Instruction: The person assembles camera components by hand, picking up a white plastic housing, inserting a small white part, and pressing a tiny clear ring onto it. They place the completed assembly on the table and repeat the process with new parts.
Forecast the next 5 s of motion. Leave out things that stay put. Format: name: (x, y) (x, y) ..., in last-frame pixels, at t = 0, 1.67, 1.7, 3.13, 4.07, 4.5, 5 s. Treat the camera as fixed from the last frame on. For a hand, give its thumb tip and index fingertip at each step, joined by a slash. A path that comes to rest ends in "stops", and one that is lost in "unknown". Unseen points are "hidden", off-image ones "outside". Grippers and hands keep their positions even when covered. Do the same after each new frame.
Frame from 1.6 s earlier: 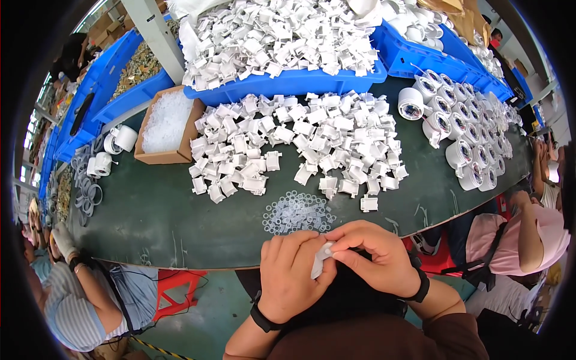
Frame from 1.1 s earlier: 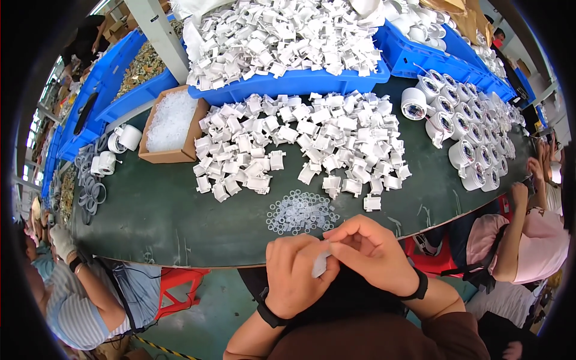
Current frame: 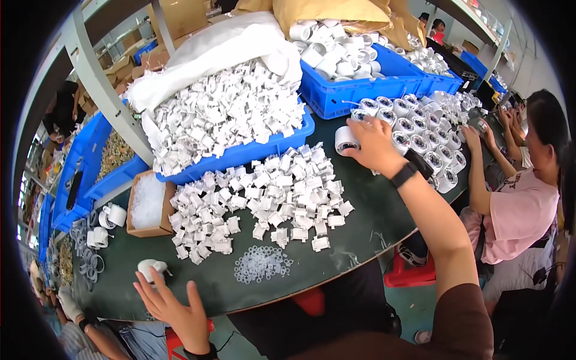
white cylindrical camera housing: (347, 139) (273, 298) (270, 298) (280, 308) (262, 295) stops
small white plastic bracket: (320, 243) (320, 243) (320, 243) (302, 284) (284, 293) stops
left hand: (186, 287)/(155, 269) (285, 293)/(281, 281) (283, 293)/(280, 281) (294, 301)/(298, 295) (277, 299)/(274, 279) stops
right hand: (349, 151)/(352, 123) (297, 294)/(290, 288) (297, 293)/(291, 287) (306, 293)/(293, 274) (289, 304)/(280, 282) stops

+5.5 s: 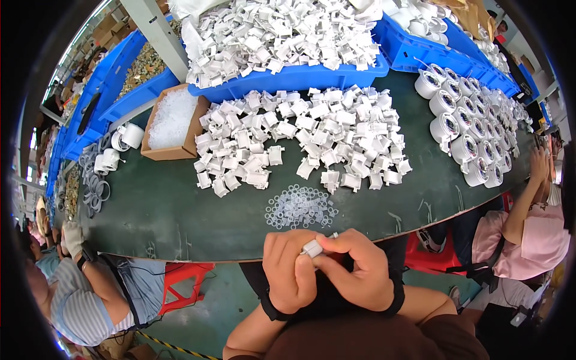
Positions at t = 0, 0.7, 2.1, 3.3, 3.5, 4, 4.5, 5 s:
white cylindrical camera housing: (311, 257) (310, 262) (312, 256) (121, 157) stops
white cylindrical camera housing: (464, 148) (464, 148) (464, 148) (366, 242) (328, 262) (305, 268) (312, 250) (314, 256)
tiny clear ring: hidden (343, 212) (324, 241) hidden hidden hidden hidden hidden
left hand: (310, 254)/(313, 235) (315, 256)/(317, 240) (323, 252)/(321, 247) (345, 279)/(337, 233) (334, 275)/(323, 237) (318, 267)/(305, 241) (316, 241)/(315, 232) (321, 244)/(318, 237)
right hand: (319, 261)/(321, 241) (353, 216)/(351, 209) (335, 246)/(329, 237) (372, 257)/(365, 240) (353, 267)/(337, 257) (322, 268)/(314, 259) (330, 242)/(329, 238) (348, 239)/(344, 233)

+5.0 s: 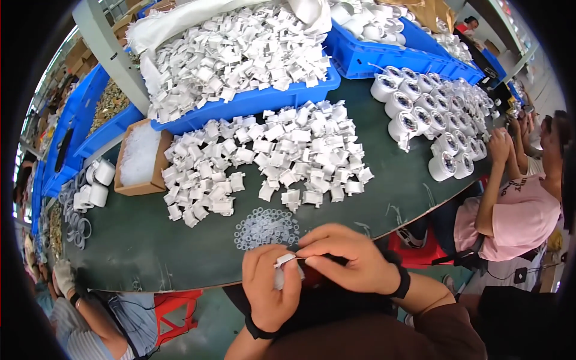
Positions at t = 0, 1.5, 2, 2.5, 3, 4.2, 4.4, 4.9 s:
white cylindrical camera housing: (284, 274) (287, 263) (289, 263) (282, 277) (273, 271) (288, 261) (286, 264) (284, 272)
small white plastic bracket: (354, 187) (296, 256) (294, 257) (282, 257) (276, 255) hidden hidden hidden
left hand: (291, 261)/(287, 255) (290, 267)/(290, 242) (293, 265)/(291, 245) (287, 267)/(283, 253) (279, 263)/(273, 251) (301, 263)/(293, 253) (301, 263)/(293, 252) (293, 267)/(286, 263)
right hand: (316, 254)/(311, 248) (298, 270)/(297, 246) (295, 271)/(297, 249) (301, 261)/(298, 253) (306, 225)/(304, 216) (299, 258)/(287, 249) (290, 253)/(282, 246) (290, 257)/(282, 254)

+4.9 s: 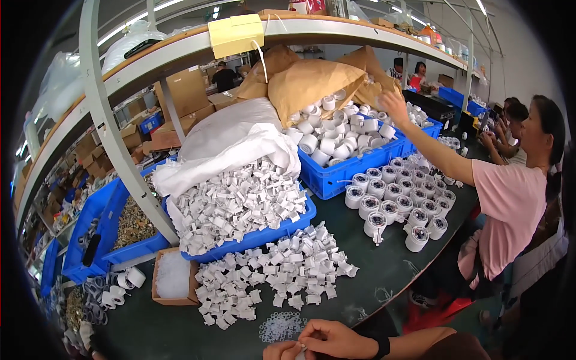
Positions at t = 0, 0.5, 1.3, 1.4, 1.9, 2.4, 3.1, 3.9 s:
white cylindrical camera housing: (301, 355) (140, 307) stops
white cylindrical camera housing: (374, 224) (373, 222) (302, 355) (297, 356) (289, 358) (292, 356) (295, 355) (307, 359)
small white plastic bracket: (314, 299) (314, 299) (314, 299) (314, 299) (314, 299) (314, 299) (314, 299) (316, 340)
left hand: (306, 349)/(300, 346) (214, 346)/(171, 338) outside/(301, 341) outside/(292, 346) (303, 356)/(285, 342) (293, 350)/(288, 339) (296, 347)/(293, 343) (294, 348)/(302, 344)
right hand: (302, 342)/(296, 341) (366, 232)/(378, 213) (328, 355)/(310, 345) (325, 351)/(308, 337) (301, 353)/(293, 350) (303, 348)/(298, 344) (320, 312)/(314, 304) (323, 348)/(305, 333)

